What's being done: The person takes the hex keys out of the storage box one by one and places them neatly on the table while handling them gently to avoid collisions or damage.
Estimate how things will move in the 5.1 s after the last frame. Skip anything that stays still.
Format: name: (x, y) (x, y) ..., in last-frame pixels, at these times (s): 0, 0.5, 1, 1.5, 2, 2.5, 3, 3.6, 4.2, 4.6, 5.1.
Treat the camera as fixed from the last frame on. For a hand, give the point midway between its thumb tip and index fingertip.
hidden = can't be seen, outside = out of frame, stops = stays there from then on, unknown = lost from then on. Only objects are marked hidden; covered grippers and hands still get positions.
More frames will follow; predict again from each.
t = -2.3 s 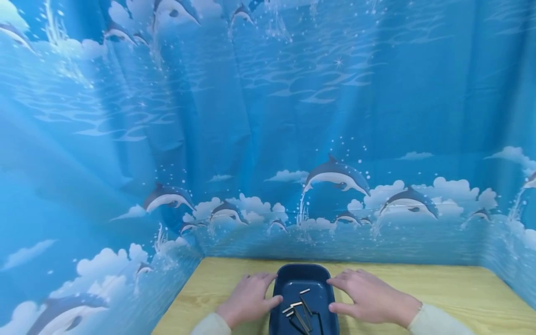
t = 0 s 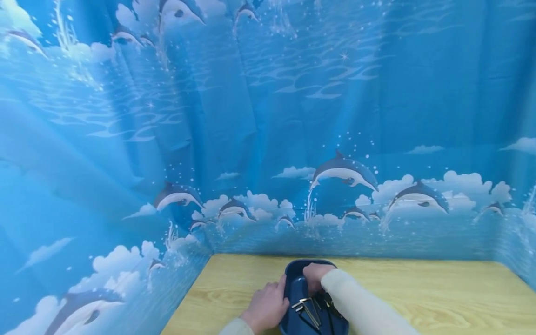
silver hex key: (316, 303) (318, 302) (321, 300) (323, 299) (337, 293) (358, 297) (362, 312) stops

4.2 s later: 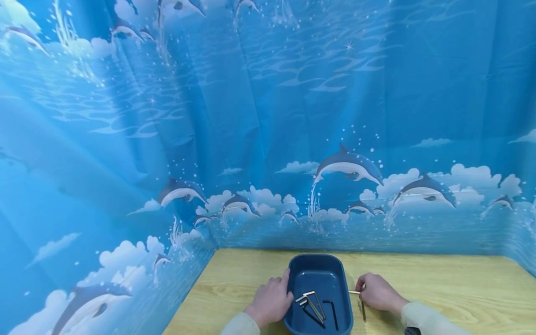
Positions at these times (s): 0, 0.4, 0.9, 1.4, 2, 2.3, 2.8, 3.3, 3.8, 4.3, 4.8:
silver hex key: (314, 305) (314, 305) (314, 305) (314, 305) (314, 305) (314, 305) (314, 305) (319, 302) (323, 299) (327, 294) (347, 290)
right hand: (360, 296) (360, 295) (352, 283) (327, 275) (311, 280) (308, 282) (307, 292) unknown

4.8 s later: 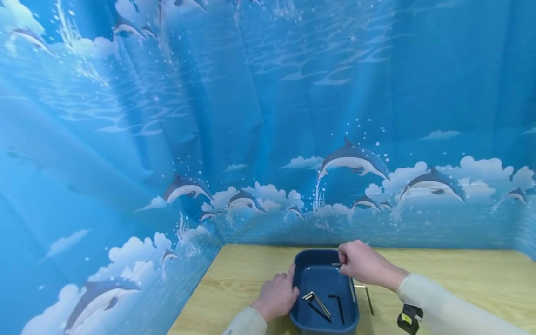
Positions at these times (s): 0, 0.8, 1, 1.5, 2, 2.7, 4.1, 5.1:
silver hex key: (353, 285) (383, 297) (385, 301) (388, 304) (387, 302) stops
right hand: (345, 267) (376, 282) (377, 285) (383, 289) (383, 286) (380, 284) (317, 273) (304, 285)

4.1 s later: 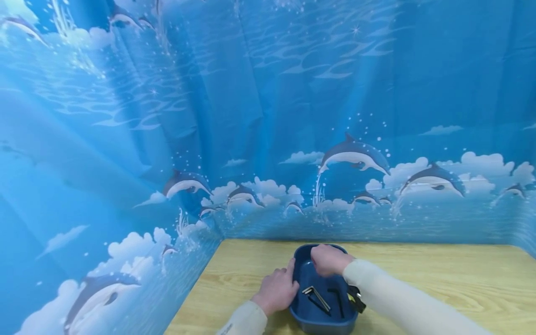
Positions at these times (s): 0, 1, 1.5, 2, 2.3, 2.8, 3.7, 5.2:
silver hex key: (319, 296) (319, 296) (320, 298) (322, 298) (328, 296) (332, 289) (355, 275) (404, 303)
right hand: (317, 268) (304, 279) (306, 279) (308, 283) (309, 281) (317, 274) (353, 263) (400, 287)

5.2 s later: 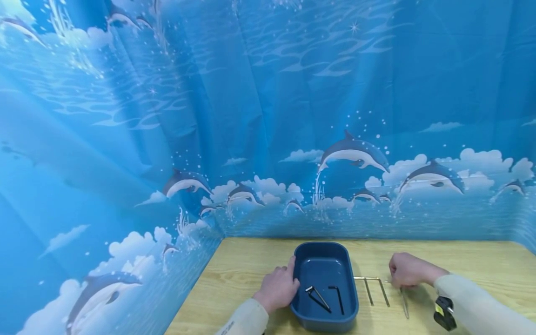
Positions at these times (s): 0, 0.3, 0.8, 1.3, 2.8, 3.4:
right hand: (399, 283) (399, 282) (396, 277) (394, 275) (366, 268) (336, 268)

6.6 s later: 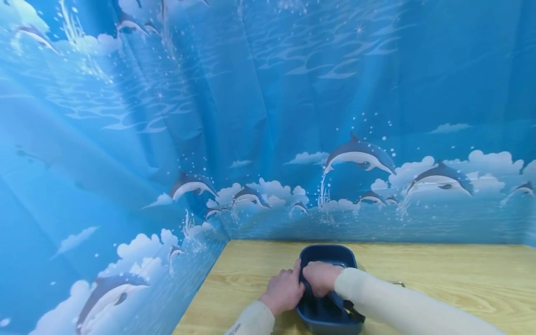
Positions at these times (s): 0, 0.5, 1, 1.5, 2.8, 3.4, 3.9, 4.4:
black hex key: hidden (333, 302) (344, 290) (362, 281) (421, 293) (424, 297) stops

